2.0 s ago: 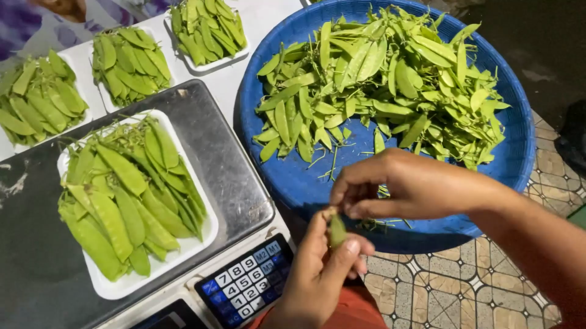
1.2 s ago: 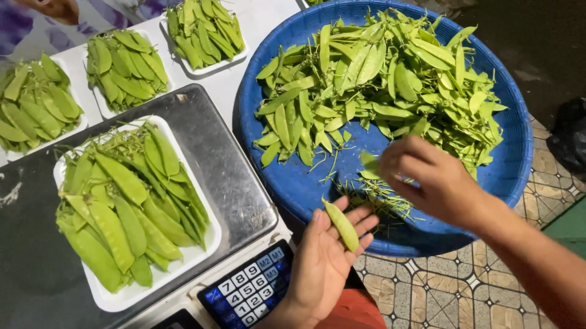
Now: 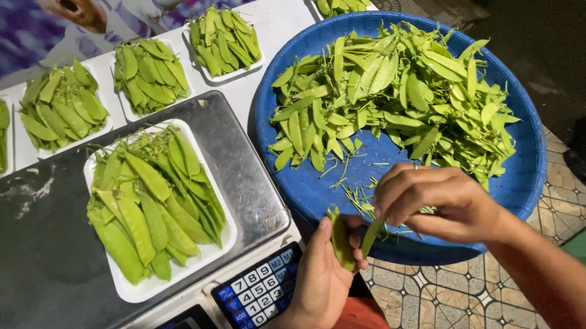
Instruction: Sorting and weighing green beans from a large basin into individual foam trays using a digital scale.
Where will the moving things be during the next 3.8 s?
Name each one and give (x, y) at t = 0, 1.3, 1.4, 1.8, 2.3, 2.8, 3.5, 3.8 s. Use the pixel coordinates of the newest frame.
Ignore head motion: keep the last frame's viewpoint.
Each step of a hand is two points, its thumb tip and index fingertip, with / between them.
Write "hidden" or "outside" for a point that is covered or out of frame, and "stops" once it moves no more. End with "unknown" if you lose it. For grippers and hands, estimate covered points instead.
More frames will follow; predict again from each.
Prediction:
bunch of green pea pods: (342, 240) (347, 261) (344, 258) (329, 240) (330, 224) (336, 223) (351, 230) (351, 231)
left hand: (323, 221)/(358, 222) (347, 236)/(364, 239) (345, 235)/(361, 234) (335, 228)/(342, 218) (337, 216)/(340, 200) (334, 212)/(339, 198) (330, 206)/(346, 195) (332, 206)/(352, 195)
right hand: (404, 225)/(391, 227) (365, 186)/(353, 188) (380, 180)/(362, 186) (389, 177)/(373, 159) (399, 162)/(382, 161) (382, 165)/(381, 160) (404, 165)/(402, 161) (381, 193)/(366, 180)

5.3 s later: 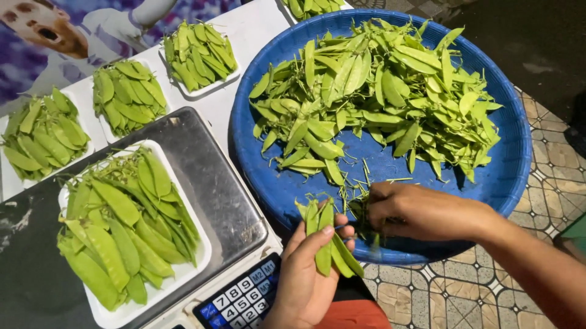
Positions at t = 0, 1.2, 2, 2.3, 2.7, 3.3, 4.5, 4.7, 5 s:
bunch of green pea pods: (327, 238) (322, 239) (311, 239) (315, 242) (309, 222) (334, 207) (344, 216) stops
left hand: (331, 228)/(327, 203) (317, 217)/(322, 202) (325, 223)/(318, 208) (327, 223)/(325, 208) (340, 214)/(328, 202) (354, 219)/(344, 215) (369, 207)/(355, 180) (376, 214)/(360, 180) (349, 196)/(347, 171)
right hand: (383, 232)/(381, 232) (368, 166)/(362, 171) (393, 170)/(389, 163) (365, 164)/(370, 159) (354, 174)/(348, 166) (363, 212)/(372, 205) (380, 200)/(382, 213) (392, 205)/(396, 215) (394, 174)/(391, 181)

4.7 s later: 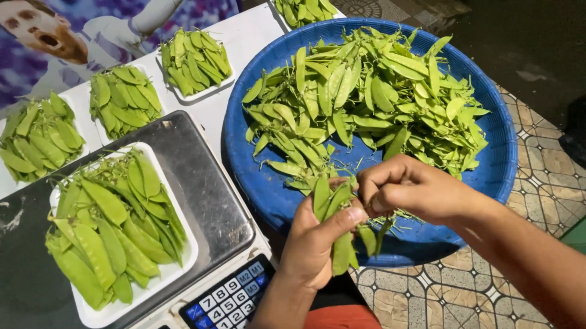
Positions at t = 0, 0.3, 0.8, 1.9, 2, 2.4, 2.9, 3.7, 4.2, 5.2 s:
bunch of green pea pods: (335, 218) (332, 218) (327, 213) (324, 213) (326, 215) (326, 216) (301, 222) (297, 225) (303, 225) (298, 221)
left hand: (361, 214)/(346, 181) (334, 196)/(334, 172) (340, 184)/(327, 170) (333, 187)/(322, 168) (316, 182)/(322, 170) (323, 188)/(328, 177) (303, 198)/(308, 195) (297, 200)/(302, 198) (307, 199)/(300, 189) (301, 194)/(295, 188)
right hand: (376, 206)/(380, 215) (378, 175)/(375, 182) (367, 190)/(354, 190) (355, 218)/(353, 214) (357, 206)/(357, 209) (355, 187)/(343, 171) (356, 185)/(364, 181) (341, 206)/(345, 198) (349, 196)/(341, 184) (346, 169)/(350, 171)

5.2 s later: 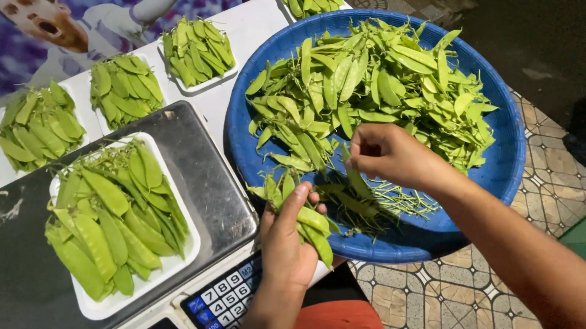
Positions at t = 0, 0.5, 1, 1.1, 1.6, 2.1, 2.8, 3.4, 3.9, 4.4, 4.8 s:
bunch of green pea pods: (301, 214) (291, 223) (279, 225) (279, 226) (280, 226) (284, 221) (310, 215) (305, 204) (324, 211) (330, 209) (328, 214)
single pale green pea pod: hidden hidden hidden hidden (379, 208) (379, 208) (379, 208) hidden hidden (366, 235) (366, 229)
left hand: (305, 187)/(299, 181) (300, 198)/(291, 174) (286, 199)/(277, 177) (286, 200)/(275, 179) (286, 201)/(277, 180) (294, 196)/(282, 185) (319, 194)/(311, 179) (335, 195)/(312, 174) (355, 212)/(334, 179) (353, 212)/(337, 192) (338, 198)/(328, 187)
right hand: (350, 162)/(354, 165) (322, 175)/(321, 174) (336, 186)/(329, 188) (345, 180)/(340, 183) (334, 173)/(334, 175) (348, 172)/(341, 181) (336, 157)/(333, 163) (348, 194)/(347, 192) (358, 209)/(356, 205) (362, 210)/(361, 219) (364, 188)/(363, 195)

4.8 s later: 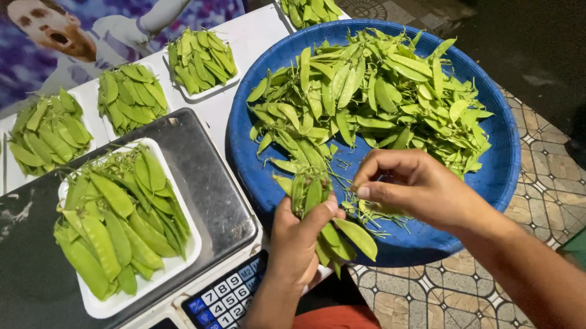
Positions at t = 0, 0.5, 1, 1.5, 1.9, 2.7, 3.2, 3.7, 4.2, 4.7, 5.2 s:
bunch of green pea pods: (325, 218) (327, 218) (334, 228) (320, 222) (317, 219) (312, 225) (297, 230) (295, 226) (246, 264) outside outside
single pale green pea pod: (361, 232) (362, 225) (364, 236) (348, 216) (350, 216) (343, 207) (322, 217) (324, 209) (280, 185) (127, 161) (111, 157)
left hand: (334, 202)/(325, 191) (347, 209)/(328, 191) (354, 221)/(339, 193) (327, 197)/(322, 191) (314, 189)/(313, 188) (321, 200)/(313, 189) (286, 198)/(301, 193) (295, 198)/(299, 194) (246, 232)/(247, 215) outside/(59, 290) (9, 326)/(33, 286)
right hand: (358, 192)/(358, 199) (347, 199)/(350, 203) (364, 179)/(364, 181) (355, 196)/(346, 180) (342, 232)/(346, 216) (333, 187)/(335, 187) (311, 212)/(315, 211) (311, 224)/(302, 205) (274, 206)/(273, 202) (123, 175)/(125, 170) (124, 152)/(123, 152)

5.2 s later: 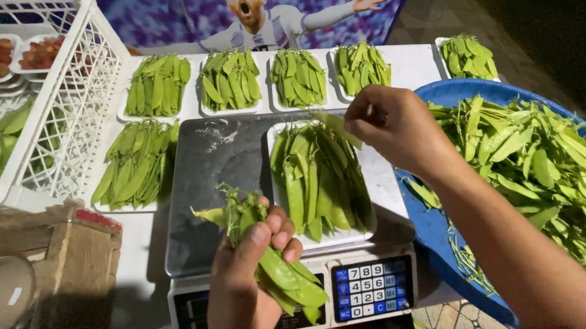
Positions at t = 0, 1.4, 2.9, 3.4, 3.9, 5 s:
bunch of green pea pods: (266, 253) (267, 254) (311, 138) (337, 84) (361, 89) (352, 107)
single pale green pea pod: (339, 128) (343, 148) hidden hidden hidden hidden
left hand: (264, 227)/(266, 203) (264, 228)/(265, 206) (316, 102)/(298, 89) (341, 60)/(293, 22) (385, 67)/(320, 82) (348, 93)/(334, 109)
right hand: (350, 128)/(351, 128) (359, 147)/(351, 142) (335, 142)/(309, 127) (411, 66)/(373, 58) (438, 82)/(403, 51) (356, 87)/(347, 101)

